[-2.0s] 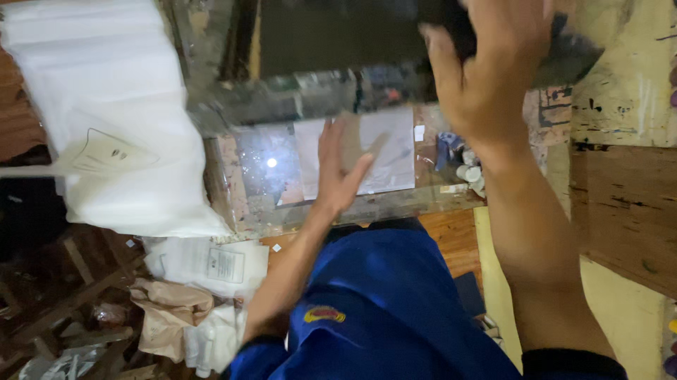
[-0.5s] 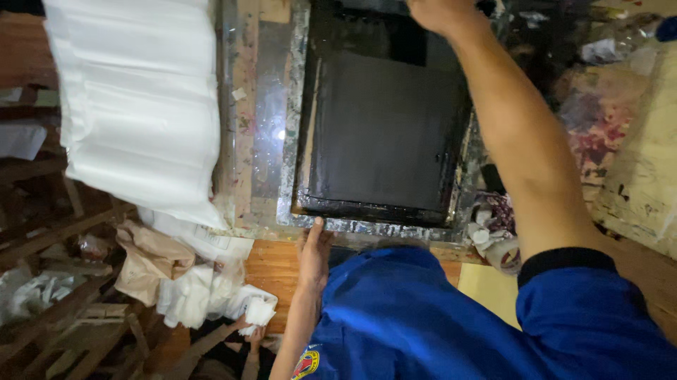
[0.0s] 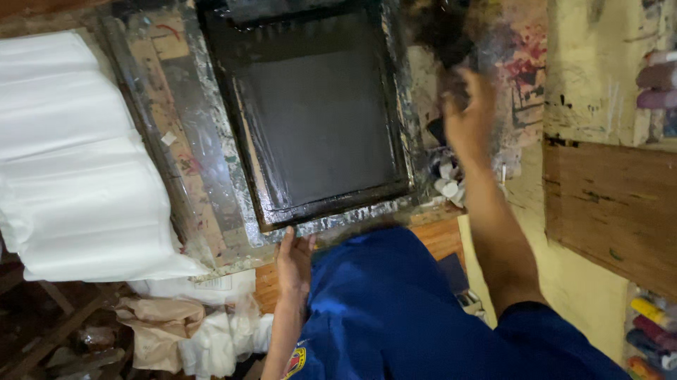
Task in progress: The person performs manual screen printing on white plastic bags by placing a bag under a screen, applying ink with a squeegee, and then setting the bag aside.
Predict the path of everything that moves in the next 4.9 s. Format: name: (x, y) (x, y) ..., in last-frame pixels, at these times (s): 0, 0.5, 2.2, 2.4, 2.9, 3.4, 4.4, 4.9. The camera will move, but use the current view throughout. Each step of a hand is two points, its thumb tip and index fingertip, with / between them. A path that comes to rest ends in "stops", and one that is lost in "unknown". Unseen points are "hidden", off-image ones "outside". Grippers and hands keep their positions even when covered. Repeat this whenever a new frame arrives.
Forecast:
clear plastic bottle with blue cap and white label: hidden hidden hidden (456, 21) (383, 149) (382, 166) (483, 71) hidden
black ink-soaked rag: (450, 37) (450, 37) (450, 37) (450, 37) (450, 37) (450, 37) (450, 37) (456, 54)
right hand: (448, 92)/(453, 70) (450, 67)/(445, 54) unknown

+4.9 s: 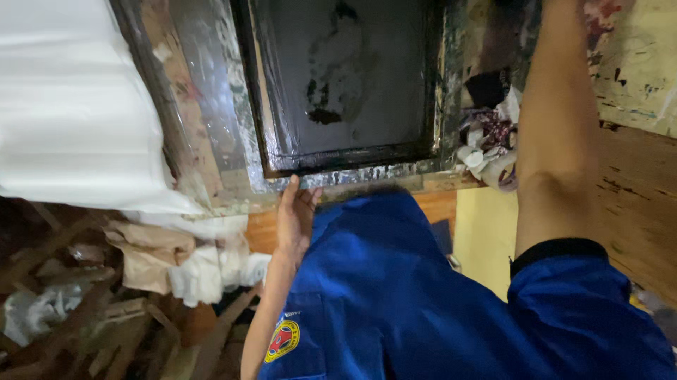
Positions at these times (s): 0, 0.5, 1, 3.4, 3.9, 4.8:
metal screen printing frame with black mesh: (344, 44) (346, 60) (342, 64) (336, 77) (334, 84) (341, 88)
black ink-soaked rag: outside (513, 13) (366, 111) (364, 50) (374, 112) (354, 111)
left hand: (295, 179)/(294, 189) (298, 182)/(293, 193) (298, 182)/(296, 182) (298, 193)/(294, 183) (294, 187)/(286, 178) (302, 189)/(292, 178)

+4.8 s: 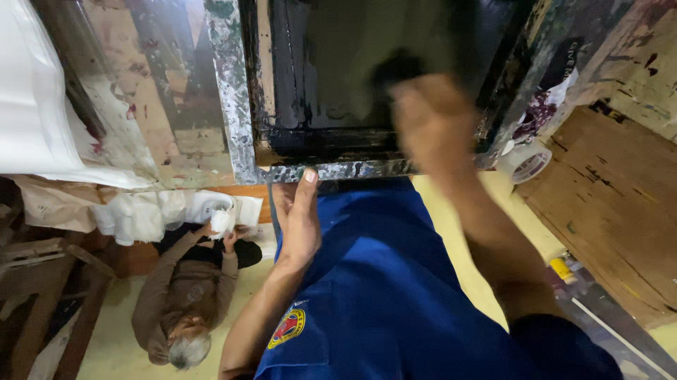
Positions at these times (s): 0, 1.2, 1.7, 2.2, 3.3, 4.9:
metal screen printing frame with black mesh: (381, 32) (393, 19) (380, 14) (386, 17) (380, 18) outside
black ink-soaked rag: (400, 76) hidden outside hidden hidden hidden
left hand: (309, 171)/(294, 151) (317, 176)/(304, 157) (312, 180)/(300, 163) (314, 180)/(299, 158) (312, 171)/(295, 146) (312, 174)/(306, 153)
right hand: (394, 106)/(386, 97) (349, 19)/(340, 18) outside unknown

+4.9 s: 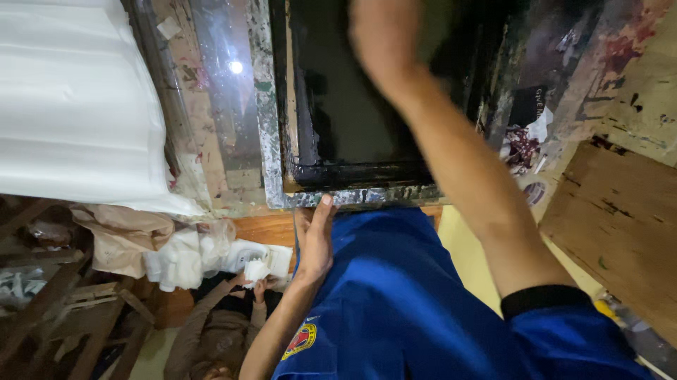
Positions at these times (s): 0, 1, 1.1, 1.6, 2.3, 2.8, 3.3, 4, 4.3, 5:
metal screen printing frame with black mesh: (389, 55) (386, 65) (390, 63) (383, 48) (371, 38) (355, 25) (358, 30) (382, 44) (386, 22) (378, 45)
black ink-soaked rag: hidden (369, 131) (437, 120) outside (400, 87) (463, 113) (508, 60) outside stops
left hand: (327, 198)/(323, 183) (329, 195)/(323, 185) (329, 196)/(322, 184) (324, 198)/(318, 186) (316, 197)/(307, 194) (305, 193)/(304, 202) (305, 193)/(305, 210) (318, 188)/(311, 199) (321, 187)/(321, 181) (318, 184)/(313, 187)

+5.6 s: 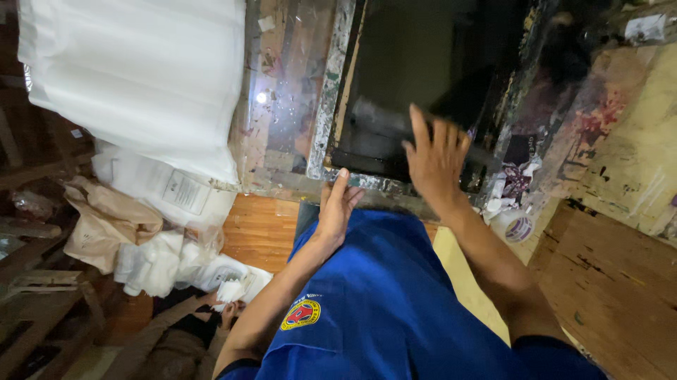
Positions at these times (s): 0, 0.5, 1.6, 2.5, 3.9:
metal screen printing frame with black mesh: (434, 69) (421, 74) (423, 76) (431, 88) (413, 79)
ink-stained squeegee: (423, 132) hidden hidden (450, 135) hidden
left hand: (345, 172)/(345, 180) (348, 182)/(348, 180) (352, 186)/(349, 184) (352, 186)/(345, 189) (346, 186)/(343, 184)

